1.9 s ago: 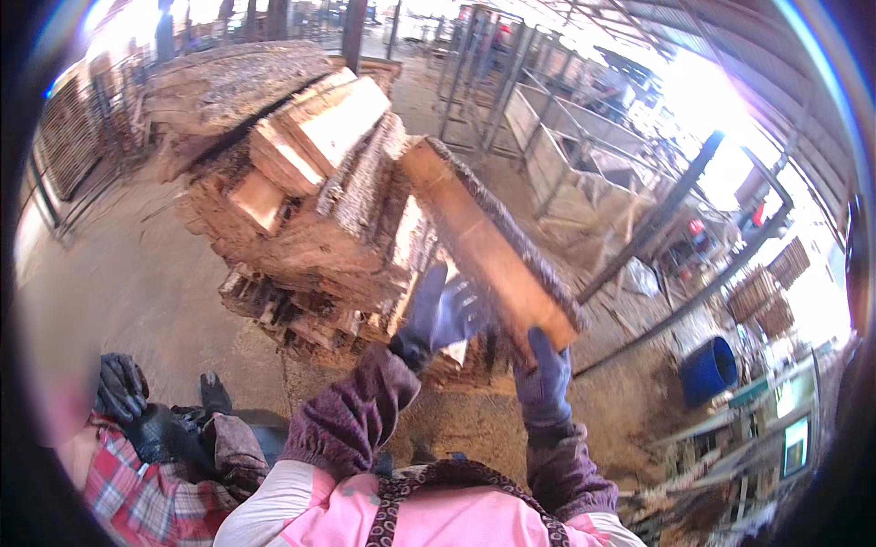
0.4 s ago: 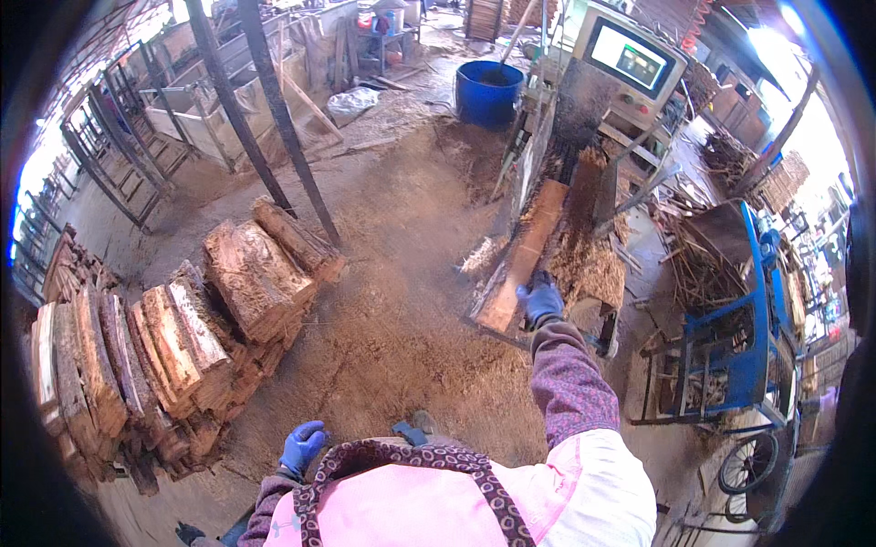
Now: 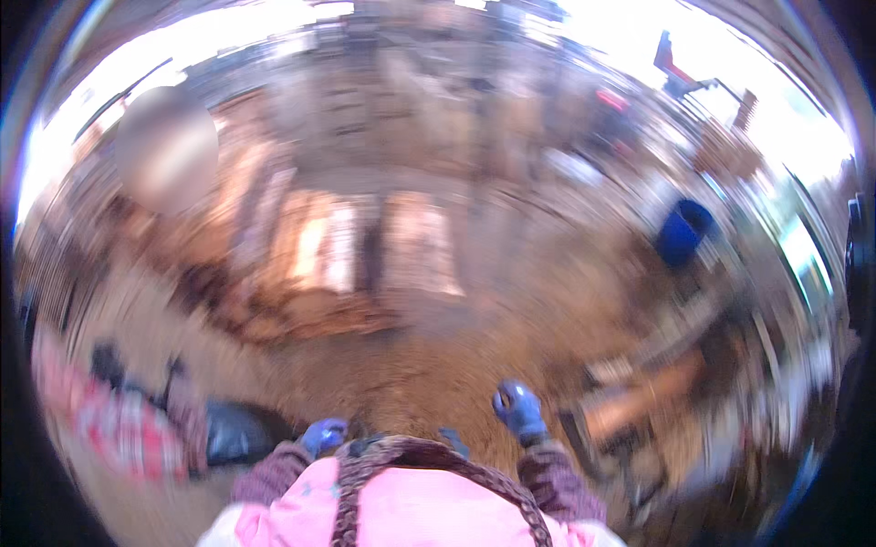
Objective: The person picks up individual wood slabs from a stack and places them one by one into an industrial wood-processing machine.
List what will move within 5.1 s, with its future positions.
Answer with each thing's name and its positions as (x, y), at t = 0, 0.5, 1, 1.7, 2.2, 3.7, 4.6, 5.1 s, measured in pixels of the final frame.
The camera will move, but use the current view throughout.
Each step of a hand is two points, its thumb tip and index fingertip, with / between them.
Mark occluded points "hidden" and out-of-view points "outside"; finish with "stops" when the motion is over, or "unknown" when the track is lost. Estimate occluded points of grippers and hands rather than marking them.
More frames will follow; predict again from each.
pale bark-edged wood slab: (184, 148) (184, 148) (184, 148) (208, 136) (208, 134) (650, 425) hidden hidden
left hand: (346, 436)/(349, 421) (324, 403)/(318, 389) (183, 229)/(169, 213) (156, 148)/(148, 140) (225, 174)/(216, 147) (483, 375)/(493, 371) (243, 332)/(253, 321) (155, 233)/(155, 229)
right hand: (501, 396)/(506, 392) (373, 364)/(369, 354) (215, 216)/(213, 209) (202, 147)/(211, 146) (225, 139)/(209, 154) (624, 458)/(614, 451) (400, 349)/(400, 343) (313, 309)/(312, 299)

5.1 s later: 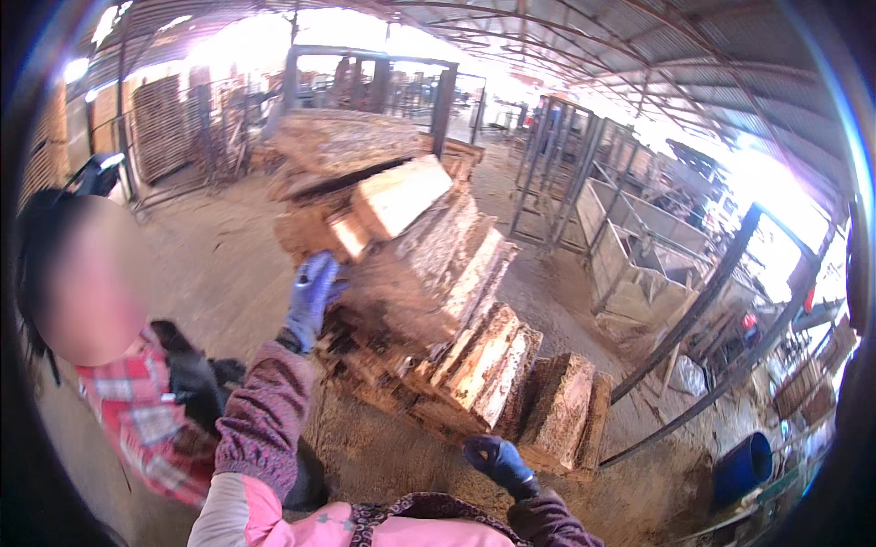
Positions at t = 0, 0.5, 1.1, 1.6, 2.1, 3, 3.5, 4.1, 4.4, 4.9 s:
pale bark-edged wood slab: (401, 196) (401, 196) (489, 204) (495, 244) (482, 358) hidden hidden hidden hidden hidden
narrow bark-covered offcut: (348, 232) (351, 229) (486, 206) (474, 240) (429, 394) (548, 522) (576, 501) (563, 454) (551, 404) (526, 398)
left hand: (337, 266)/(335, 256) (339, 236)/(335, 234) (484, 262)/(493, 224) (452, 324)/(486, 275) (422, 392)/(432, 372) (519, 524)/(525, 523) (557, 525)/(552, 515) (402, 486)/(405, 487) (378, 469)/(380, 469) (372, 418)/(372, 417)
right hand: (471, 454)/(472, 442) (483, 258)/(470, 251) (507, 197)/(474, 205) (492, 257)/(476, 258) (470, 392)/(465, 385) unknown

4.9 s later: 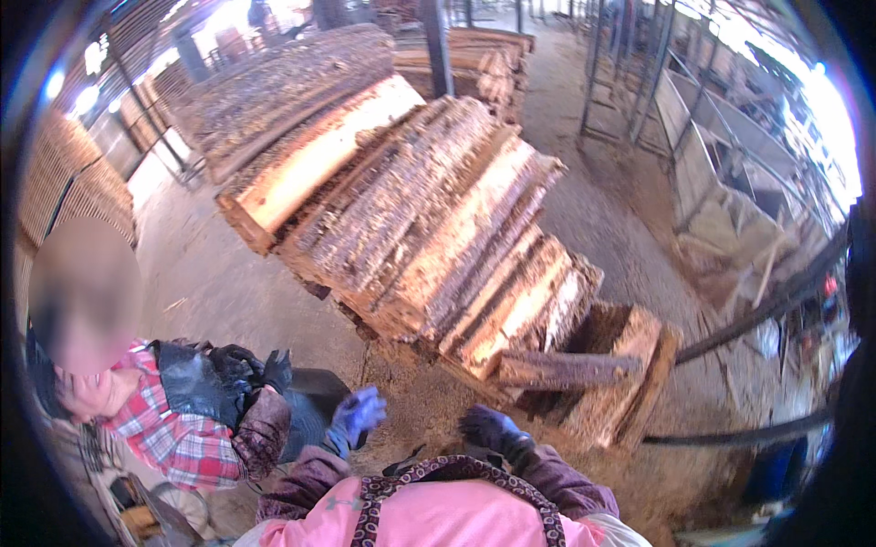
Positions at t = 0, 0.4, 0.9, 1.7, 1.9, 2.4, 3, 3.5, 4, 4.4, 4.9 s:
wide bark-covered slab: (281, 89) (281, 89) (281, 89) (276, 100) (277, 104) (285, 106) (233, 186) (303, 349) outside hidden hidden
thin reddish bark offcut: hidden hidden hidden hidden hidden hidden hidden (285, 346) outside outside outside
left hand: (364, 396)/(371, 390) (284, 283)/(244, 252) (188, 177)/(164, 162) (198, 106)/(205, 97) (196, 115)/(200, 102) (203, 154)/(204, 126) (142, 260)/(145, 222) (258, 363)/(280, 336) outside outside outside
right hand: (479, 409)/(465, 409) (456, 294)/(450, 270) (271, 190)/(272, 159) (300, 68)/(299, 104) (290, 69)/(288, 115) (279, 89)/(270, 105) (224, 172)/(232, 174) (283, 458)/(313, 430) outside unknown

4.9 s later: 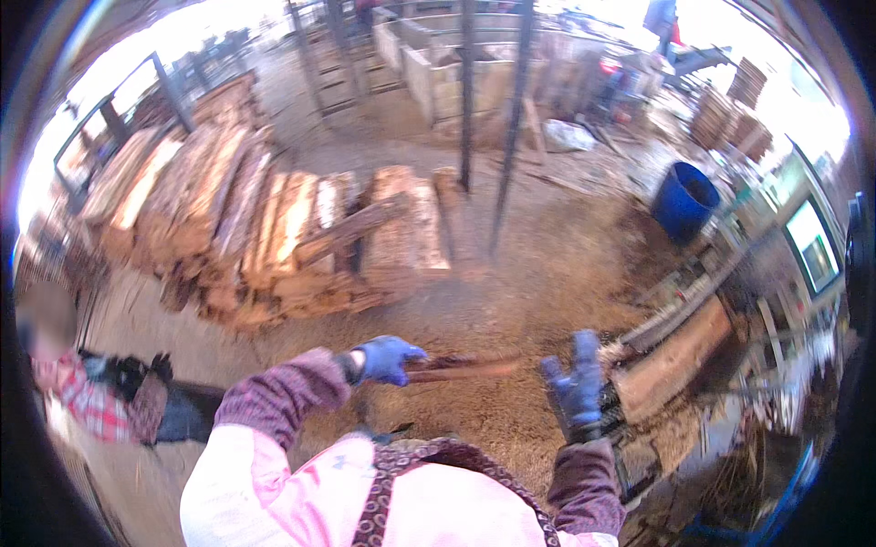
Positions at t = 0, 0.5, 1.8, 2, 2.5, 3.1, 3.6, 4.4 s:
thin reddish bark offcut: (452, 369) (379, 289) hidden hidden hidden hidden (216, 319) hidden
thick bark-sided slab: (116, 175) (116, 175) (116, 175) (116, 175) (123, 180) (136, 194) (208, 249) (600, 413)
left hand: (409, 382)/(427, 361) (289, 342)/(287, 323) (100, 242)/(107, 228) (113, 273)/(120, 263) (128, 285)/(137, 275) (147, 227)/(165, 204) (193, 246)/(213, 216) (447, 375)/(484, 353)
right hand: (547, 369)/(578, 341) (377, 308)/(381, 307) (198, 229)/(195, 222) (123, 230)/(111, 213) (110, 224)/(96, 187) (113, 235)/(94, 210) (236, 346)/(249, 291) (596, 453)/(606, 439)

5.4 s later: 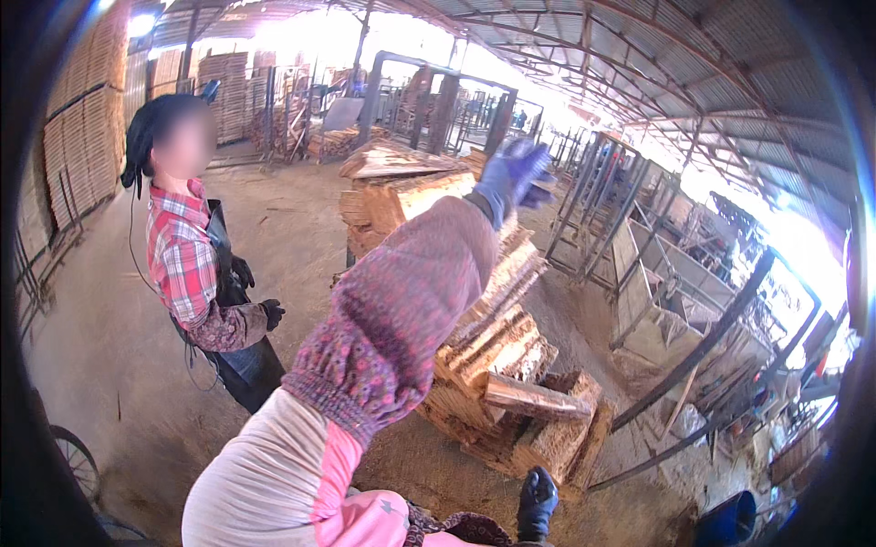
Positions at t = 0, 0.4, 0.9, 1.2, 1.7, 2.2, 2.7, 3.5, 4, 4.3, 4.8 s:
thick orange-faced slab: (424, 196) (424, 196) (424, 196) (424, 196) (408, 189) (421, 178) (428, 183) (428, 183) (434, 185) (405, 184) (428, 291)
left hand: (551, 150)/(543, 145) (420, 369)/(432, 357) (393, 316)/(401, 305) (380, 297)/(390, 286) (351, 214)/(361, 202) (380, 186)/(391, 179) (390, 190)/(396, 185) (406, 188)/(397, 181) (391, 176)/(394, 171) (364, 192)/(396, 207) (384, 271)/(405, 279)
right hand: (532, 475)/(538, 471) (444, 425)/(450, 420) (418, 331)/(417, 326) (401, 300)/(398, 290) (388, 207)/(398, 184) (384, 196)/(390, 179) (385, 204)/(397, 179) (399, 195)/(421, 169) (423, 208)/(443, 171) (374, 190)/(383, 153) (362, 352)/(402, 309)

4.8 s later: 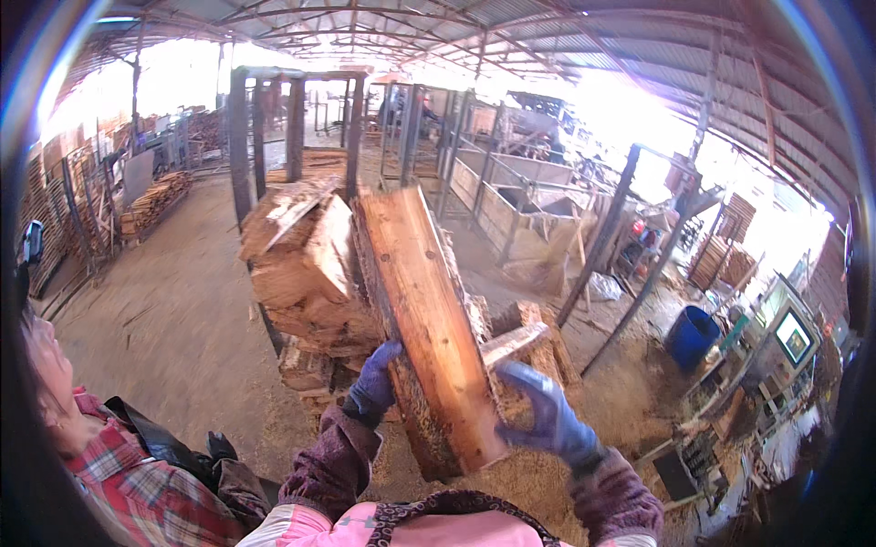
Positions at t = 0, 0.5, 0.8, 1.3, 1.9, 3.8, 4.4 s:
thick orange-faced slab: (427, 331) (656, 417) (713, 437) (728, 404) hidden hidden hidden
pale flat wood slab: (328, 246) (328, 246) (328, 246) (328, 246) (328, 246) (733, 424) (739, 389)
dark reddish narrow slab: hidden hidden hidden hidden hidden (628, 398) (589, 398)
left hand: (391, 345)/(411, 337) (657, 433)/(654, 422) (627, 437)/(621, 437) (514, 457)/(504, 457) (394, 438)/(389, 433) (602, 414)/(597, 408) (566, 406)/(552, 389)
right hand: (499, 427)/(503, 370) (649, 453)/(639, 443) (725, 449)/(717, 448) (697, 430)/(709, 426) (499, 365)/(498, 332) (729, 442)/(723, 441) (586, 422)/(578, 424)

